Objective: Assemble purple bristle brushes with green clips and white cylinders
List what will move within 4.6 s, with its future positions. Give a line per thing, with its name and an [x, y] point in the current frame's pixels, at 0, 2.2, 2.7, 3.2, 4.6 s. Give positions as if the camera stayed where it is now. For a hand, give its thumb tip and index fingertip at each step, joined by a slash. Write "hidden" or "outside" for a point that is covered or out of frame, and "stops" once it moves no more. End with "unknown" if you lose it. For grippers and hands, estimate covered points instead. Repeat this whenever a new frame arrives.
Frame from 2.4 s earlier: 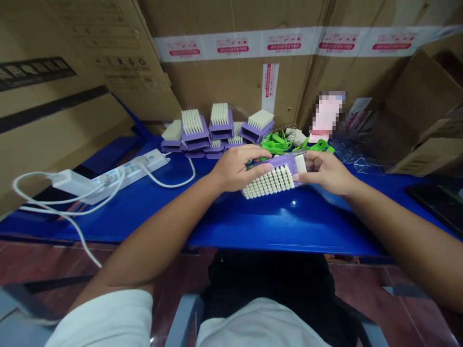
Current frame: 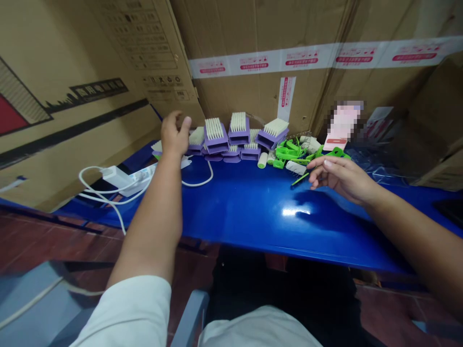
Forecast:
purple bristle brush: [197, 139] [193, 136] [181, 117] [216, 97] [291, 200]
left hand: [194, 122]/[184, 114] [205, 133]/[190, 138] [180, 122]/[165, 118] [212, 124]/[191, 98] [277, 202]/[285, 186]

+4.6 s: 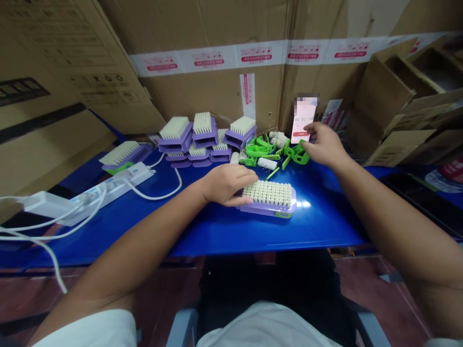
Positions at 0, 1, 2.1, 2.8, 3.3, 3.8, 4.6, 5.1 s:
purple bristle brush: [265, 198] [259, 192] [263, 170] [250, 158] [241, 157] [241, 161] [248, 162] [248, 165]
green plastic clip: hidden hidden hidden [322, 142] [311, 135] [308, 135] [304, 136] [303, 134]
left hand: [252, 201]/[258, 184] [249, 205]/[260, 175] [252, 187]/[258, 157] [239, 171]/[244, 142] [243, 174]/[226, 136] [236, 174]/[239, 143] [249, 184]/[243, 148] [247, 180]/[247, 150]
right hand: [301, 145]/[301, 131] [295, 164]/[299, 143] [279, 181]/[264, 149] [311, 158]/[312, 137] [300, 155]/[297, 121] unknown

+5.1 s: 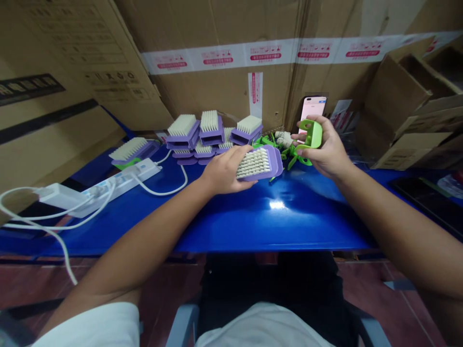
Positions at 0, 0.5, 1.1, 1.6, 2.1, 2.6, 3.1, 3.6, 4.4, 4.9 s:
green plastic clip: [310, 134] [303, 140] [293, 157] [290, 165] stops
left hand: [251, 180]/[252, 149] [254, 179]/[258, 150] [252, 177]/[255, 149] [255, 179]/[256, 151] [256, 180]/[258, 152] [256, 181]/[258, 153] stops
right hand: [292, 154]/[302, 119] [285, 165]/[296, 125] [277, 184]/[279, 143] [276, 187]/[272, 151] [275, 188]/[272, 152] [275, 187]/[271, 153] [275, 187]/[270, 154] [273, 192]/[269, 152] [274, 189]/[271, 155] [274, 187]/[272, 155]

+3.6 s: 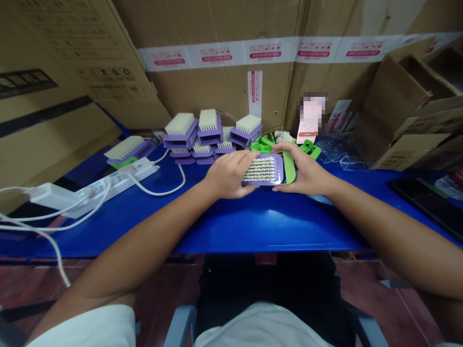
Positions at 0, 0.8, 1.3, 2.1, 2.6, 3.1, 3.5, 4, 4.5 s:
right hand: [273, 192]/[269, 152] [273, 189]/[270, 155] [273, 187]/[271, 155] [271, 186]/[271, 153] [270, 190]/[268, 149] [279, 182]/[271, 147] stops

